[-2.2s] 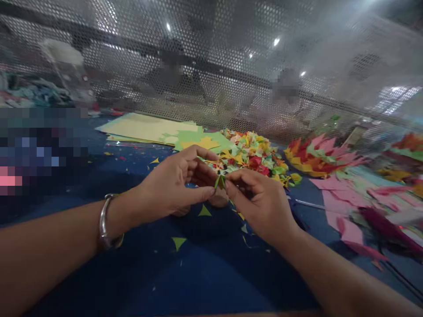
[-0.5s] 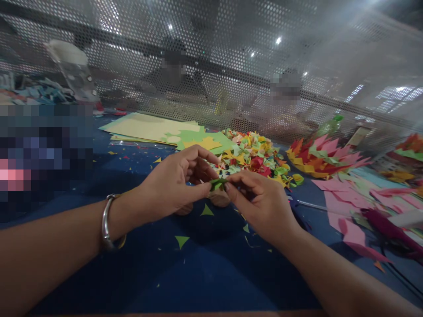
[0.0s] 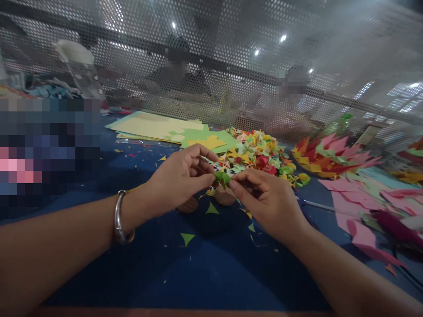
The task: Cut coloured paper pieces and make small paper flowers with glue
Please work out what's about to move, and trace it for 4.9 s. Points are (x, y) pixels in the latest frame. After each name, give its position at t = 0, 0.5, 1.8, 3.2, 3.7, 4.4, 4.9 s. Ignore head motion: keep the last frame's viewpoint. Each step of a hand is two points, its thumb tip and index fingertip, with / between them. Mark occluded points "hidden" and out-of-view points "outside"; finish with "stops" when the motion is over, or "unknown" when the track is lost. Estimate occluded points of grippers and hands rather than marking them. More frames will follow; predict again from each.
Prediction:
blue hot glue gun: hidden hidden (313, 199) (277, 171) (269, 176) (267, 179) (265, 179)
left hand: (218, 180)/(217, 163) (216, 180)/(215, 165) (218, 178)/(214, 165) (217, 177)/(214, 169) (215, 178)/(214, 177) (214, 180)/(213, 180) (214, 181)/(214, 181)
right hand: (232, 184)/(231, 190) (242, 197)/(245, 204) (317, 209)/(314, 217) (262, 184)/(269, 201) (256, 192)/(264, 209) (257, 198)/(258, 206) (256, 196)/(255, 204)

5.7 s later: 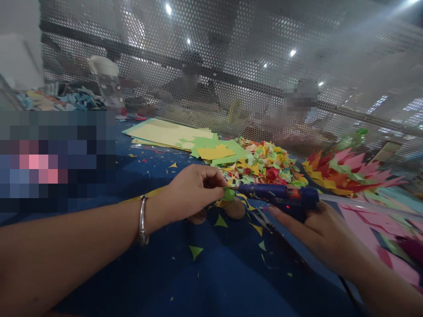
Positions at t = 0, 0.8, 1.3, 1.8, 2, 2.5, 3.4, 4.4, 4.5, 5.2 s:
small green and yellow paper flower: (229, 193) (230, 188) (232, 185) (238, 190) (237, 189) (239, 197) (239, 195) (224, 219) stops
blue hot glue gun: (286, 195) (302, 188) (310, 204) (290, 197) stops
yellow rectangular paper sheet: (152, 194) (152, 194) (152, 194) (152, 194) (152, 194) (152, 194) (152, 194) (152, 194) (152, 194) (152, 213)
left hand: (225, 193)/(224, 193) (227, 182)/(225, 185) (227, 185)/(227, 183) (231, 188)/(224, 190) (234, 189)/(223, 190) (242, 198)/(233, 195) (238, 195)/(230, 205) (194, 189)/(191, 186) (187, 191)/(183, 183) (181, 208)/(183, 182)
right hand: (268, 209)/(269, 222) (281, 195)/(297, 218) (295, 208)/(305, 227) unknown

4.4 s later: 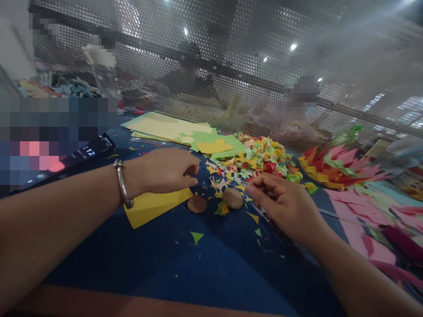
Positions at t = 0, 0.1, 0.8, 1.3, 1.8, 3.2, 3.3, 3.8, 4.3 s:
yellow rectangular paper sheet: (153, 205) (153, 205) (155, 202) (154, 202) (152, 206) (189, 206) (197, 230) (210, 209) (209, 185)
dark-handled snips: (275, 228) (275, 228) (275, 228) (275, 228) (275, 228) hidden hidden hidden (269, 218)
left hand: (194, 180)/(191, 178) (188, 183)/(184, 175) (182, 198)/(183, 174) (179, 198)/(175, 176) (176, 197)/(173, 179) (200, 168)/(211, 159) (208, 184)/(224, 167) (235, 188)/(224, 187) (225, 160)/(222, 167)
right hand: (247, 188)/(249, 198) (250, 185)/(253, 194) (254, 179)/(254, 187) (251, 181)/(254, 190) (251, 182)/(253, 190) (245, 188)/(245, 197) (238, 193)/(239, 200) (246, 188)/(247, 196) (276, 223)/(278, 231)

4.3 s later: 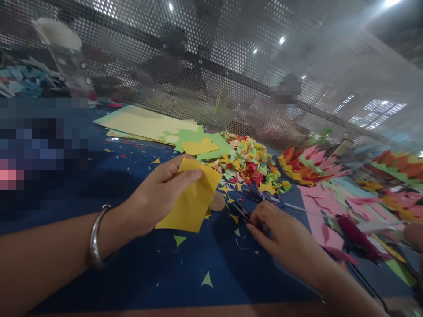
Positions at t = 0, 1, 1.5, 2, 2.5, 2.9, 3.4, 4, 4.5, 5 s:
yellow rectangular paper sheet: (190, 196) (190, 212) (189, 209) (191, 210) (191, 211) (192, 210) (196, 209) (195, 211) (193, 214) (196, 215)
dark-handled snips: (248, 218) (238, 182) (236, 189) (235, 191) (235, 194) (235, 193) (234, 196) (234, 198) stops
left hand: (206, 171)/(204, 175) (219, 191)/(211, 202) (216, 192)/(208, 203) (218, 194)/(208, 205) (219, 196)/(208, 206) (219, 195)/(206, 208) (219, 189)/(206, 212) (219, 190)/(200, 210) (218, 195)/(197, 214) (220, 197)/(199, 217)
right hand: (253, 223)/(255, 230) (237, 180)/(227, 186) (234, 192)/(226, 199) (234, 196)/(226, 203) (233, 196)/(226, 207) (233, 197)/(226, 206) (233, 200)/(225, 208) (231, 201)/(226, 210) (231, 204)/(225, 211) (229, 205)/(223, 212)

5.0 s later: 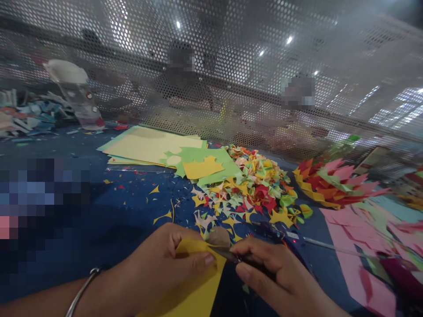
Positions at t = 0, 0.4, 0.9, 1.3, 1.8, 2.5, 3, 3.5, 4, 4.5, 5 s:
yellow rectangular paper sheet: (189, 284) (191, 285) (195, 287) (197, 285) (202, 279) (201, 285) (208, 277) (210, 281) (214, 284) (205, 293) (204, 297)
dark-handled snips: (237, 258) (237, 261) (235, 264) (234, 265) (235, 261) (235, 263) (237, 259) (236, 261) (236, 263) (234, 264) (235, 267)
left hand: (220, 258)/(194, 281) (224, 266)/(188, 283) (226, 276)/(192, 285) (221, 273)/(192, 287) (223, 258)/(205, 284) (229, 267)/(205, 295) (222, 255)/(212, 298) (223, 258)/(216, 301) (231, 273)/(203, 292) (231, 268)/(201, 299) (232, 278)/(201, 303)
right hand: (233, 264)/(225, 267) (234, 270)/(225, 270) (231, 272)/(223, 274) (232, 273)/(223, 274) (233, 268)/(224, 267) (233, 274)/(224, 274) (236, 269)/(229, 273) (233, 270)/(227, 273) (233, 274)/(229, 276) (232, 274)/(226, 278) (232, 275)/(225, 277)

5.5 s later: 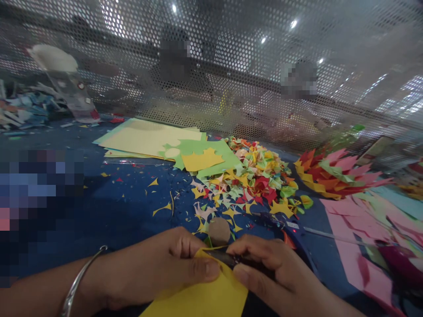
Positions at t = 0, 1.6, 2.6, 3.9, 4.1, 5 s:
yellow rectangular paper sheet: (202, 289) (150, 226) (157, 216) stops
dark-handled snips: (234, 260) (251, 233) (241, 242) (226, 238) stops
thin yellow paper strip: hidden (160, 191) (213, 233) (220, 250) (222, 258) (212, 249)
left hand: (230, 277)/(194, 294) (167, 187)/(170, 186) (203, 227)/(193, 238) (218, 283)/(200, 269) (225, 260)/(214, 260) (222, 245)/(204, 215)
right hand: (231, 269)/(224, 272) (244, 237)/(239, 225) (238, 248)/(236, 243) (244, 262)/(231, 257) (240, 264)/(227, 261) (225, 266)/(215, 268)

